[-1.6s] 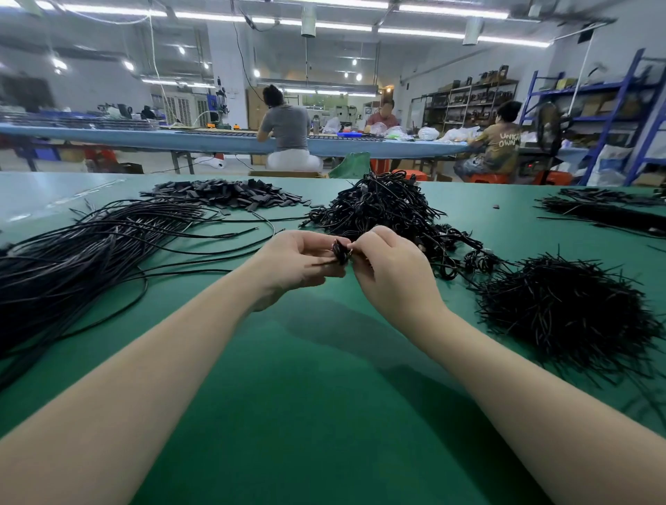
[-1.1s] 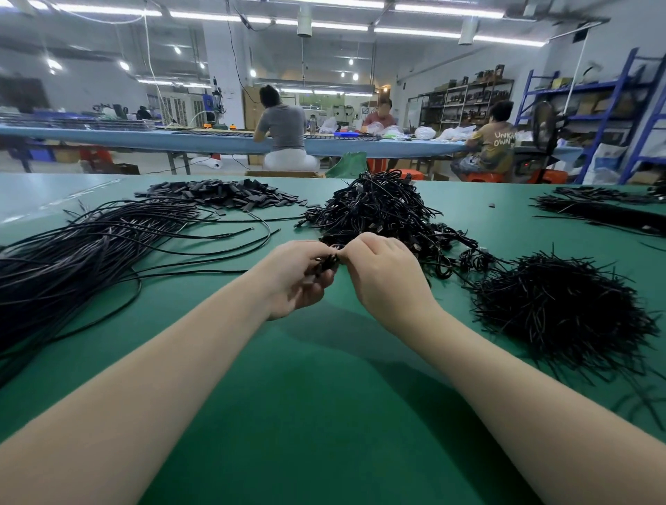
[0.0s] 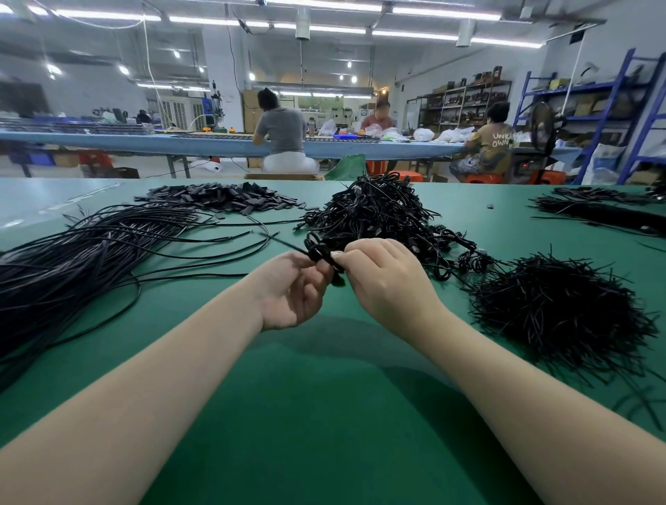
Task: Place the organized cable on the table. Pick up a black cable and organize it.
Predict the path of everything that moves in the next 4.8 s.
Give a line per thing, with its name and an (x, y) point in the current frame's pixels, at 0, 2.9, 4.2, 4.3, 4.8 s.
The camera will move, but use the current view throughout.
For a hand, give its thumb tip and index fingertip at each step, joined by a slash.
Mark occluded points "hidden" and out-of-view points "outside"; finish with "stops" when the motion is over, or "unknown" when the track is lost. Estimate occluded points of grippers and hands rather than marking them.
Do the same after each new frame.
black USB cable: hidden (244, 204) (299, 189) (280, 179) (285, 179)
left hand: (328, 261)/(330, 262) (295, 115)/(285, 114) (283, 130)/(328, 153) (278, 103)/(311, 112) (281, 109)/(318, 117)
right hand: (346, 247)/(344, 257) (331, 254)/(340, 215) (318, 239)/(298, 257) (306, 267)/(301, 296) (313, 249)/(305, 279)

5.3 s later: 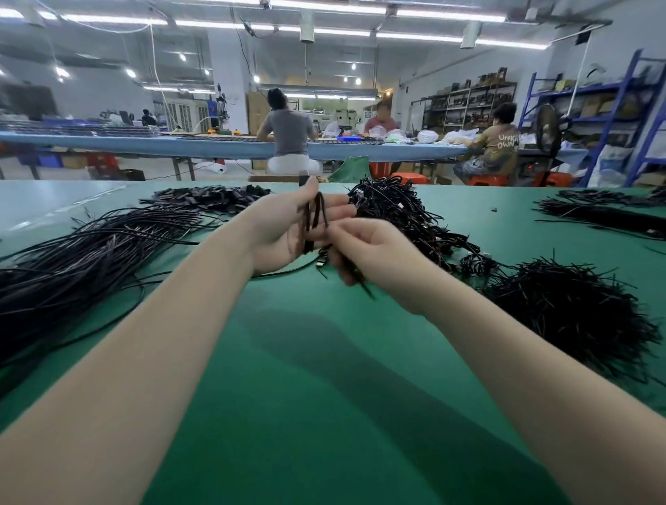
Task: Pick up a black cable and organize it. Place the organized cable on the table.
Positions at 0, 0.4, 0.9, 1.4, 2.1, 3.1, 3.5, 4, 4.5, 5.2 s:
black USB cable: (314, 221) (319, 243) (330, 252) (336, 257) (342, 254) (331, 258) (333, 260) (333, 257) (336, 268) (330, 251)
black twist tie: hidden hidden hidden hidden hidden hidden hidden (386, 238) (336, 272) (336, 262)
left hand: (319, 180)/(352, 202) (324, 189)/(325, 198) (334, 219)/(341, 240) (340, 226)/(352, 243) (352, 256)/(335, 266) (328, 264)/(318, 279) (335, 268)/(324, 284) (335, 265)/(322, 285) (339, 274)/(331, 272) (328, 251)/(329, 260)
right hand: (329, 226)/(312, 243) (335, 251)/(321, 265) (344, 257)/(336, 260) (316, 269)/(326, 280) (357, 291)/(358, 289) (460, 263)/(456, 242) (496, 303)/(489, 299) (384, 233)/(382, 234) (325, 254)/(325, 253) (338, 257)/(338, 261)

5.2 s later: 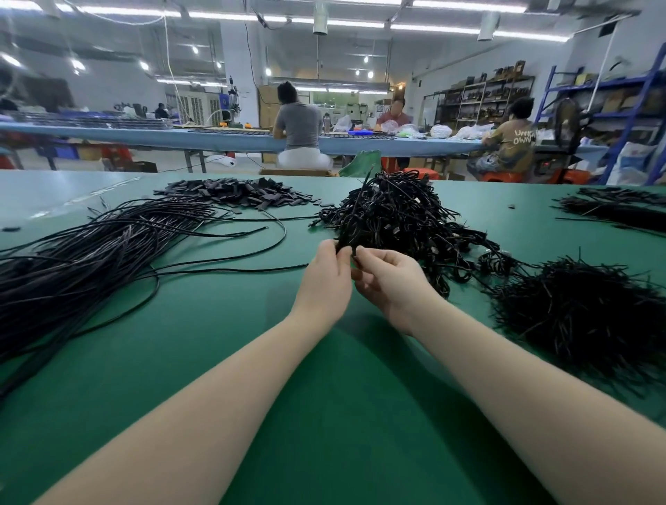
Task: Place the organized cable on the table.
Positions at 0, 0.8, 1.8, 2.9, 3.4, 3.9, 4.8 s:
black USB cable: (347, 246) (353, 246) (341, 266) (362, 252) (355, 252) (355, 263) hidden
left hand: (344, 245)/(346, 254) (353, 250)/(351, 262) (329, 262)/(366, 249) (352, 260)/(352, 249) (354, 250)/(361, 241) (359, 244)/(359, 244) (330, 264)/(338, 261)
right hand: (355, 251)/(355, 256) (360, 258)/(358, 262) (361, 254)/(356, 259) (372, 260)/(361, 254) (374, 250)/(369, 250) (371, 252)/(365, 253) (415, 189)/(425, 135)

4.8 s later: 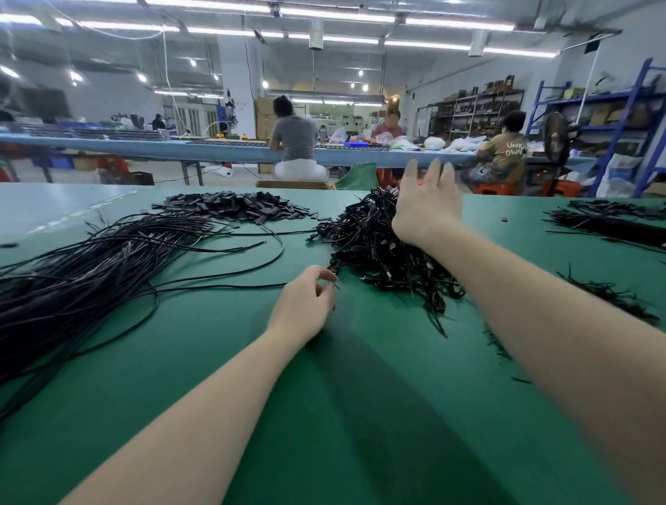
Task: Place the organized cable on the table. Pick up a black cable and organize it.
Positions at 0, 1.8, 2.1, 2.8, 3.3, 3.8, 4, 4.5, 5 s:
black USB cable: hidden hidden (293, 259) (360, 239) (315, 262) (298, 213) (313, 271) (300, 224) (318, 226)
right hand: (412, 209)/(420, 157) (330, 314)/(321, 310) (355, 261)/(378, 211) (377, 258)/(370, 266) (336, 278)/(345, 309) (321, 282)/(314, 311) (347, 252)/(371, 284) (360, 247)/(368, 280) (337, 274)/(329, 298)

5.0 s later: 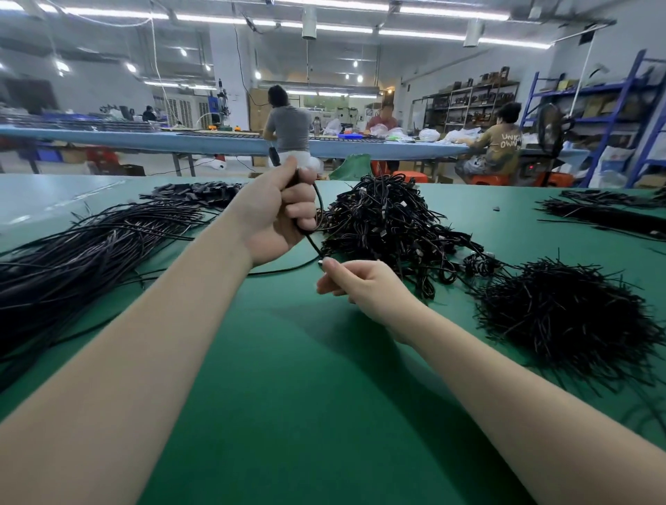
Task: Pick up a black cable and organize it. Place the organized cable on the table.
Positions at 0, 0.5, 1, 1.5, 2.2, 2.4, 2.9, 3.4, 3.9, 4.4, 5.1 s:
black USB cable: (304, 208) (327, 258) (336, 258) (342, 240) (351, 254) (354, 257) (329, 249) (330, 250) (326, 246) (327, 246) (344, 270)
black twist tie: hidden hidden hidden hidden hidden hidden hidden hidden hidden (420, 262) (339, 266)
left hand: (299, 156)/(308, 175) (339, 221)/(345, 236) (346, 224)/(357, 238) (358, 237)/(368, 264) (345, 274)/(342, 264) (343, 297)/(333, 287) (327, 257)/(317, 280) (330, 258)/(320, 285) (328, 255)/(316, 281) (330, 256)/(317, 281) (344, 272)/(337, 266)
right hand: (324, 258)/(316, 282) (340, 247)/(335, 262) (336, 243)/(320, 267) (355, 255)/(349, 272) (359, 268)/(365, 279) (370, 260)/(381, 266) (483, 333)/(490, 316) (478, 323)/(492, 314) (483, 332)/(493, 315) (415, 258)/(421, 261) (335, 258)/(338, 257)

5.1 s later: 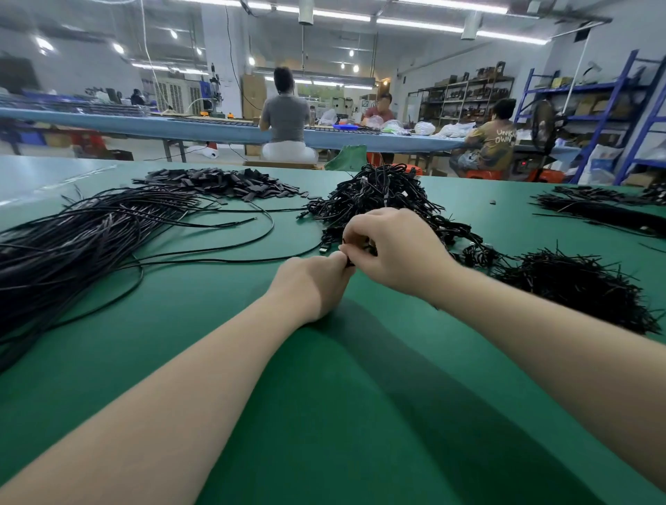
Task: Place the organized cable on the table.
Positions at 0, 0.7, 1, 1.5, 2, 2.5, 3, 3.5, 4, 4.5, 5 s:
black USB cable: (347, 258) (336, 226) (335, 227) (335, 228) (333, 227) (336, 235) (342, 234) (348, 233) (349, 236) (358, 223) (355, 210)
black twist tie: (344, 253) (342, 240) (345, 245) (343, 245) (341, 246) (339, 246) (339, 247) (344, 247) (348, 252) (353, 230) (347, 231)
left hand: (348, 260)/(340, 254) (334, 231)/(332, 243) (336, 233)/(337, 238) (335, 236)/(340, 252) (331, 236)/(340, 252) (330, 234)/(329, 252) (334, 237)/(337, 253) (337, 234)/(341, 250) (342, 238)/(340, 263) (351, 226)/(353, 236) (334, 231)/(347, 231)
right hand: (341, 244)/(344, 244) (339, 244)/(350, 249) (339, 247)/(342, 251) (333, 245)/(332, 259) (333, 243)/(333, 259) (340, 248)/(339, 253) (336, 248)/(337, 258) (342, 253)/(347, 257) (353, 251)/(354, 261) (354, 228)/(358, 232) (347, 232)/(347, 237)

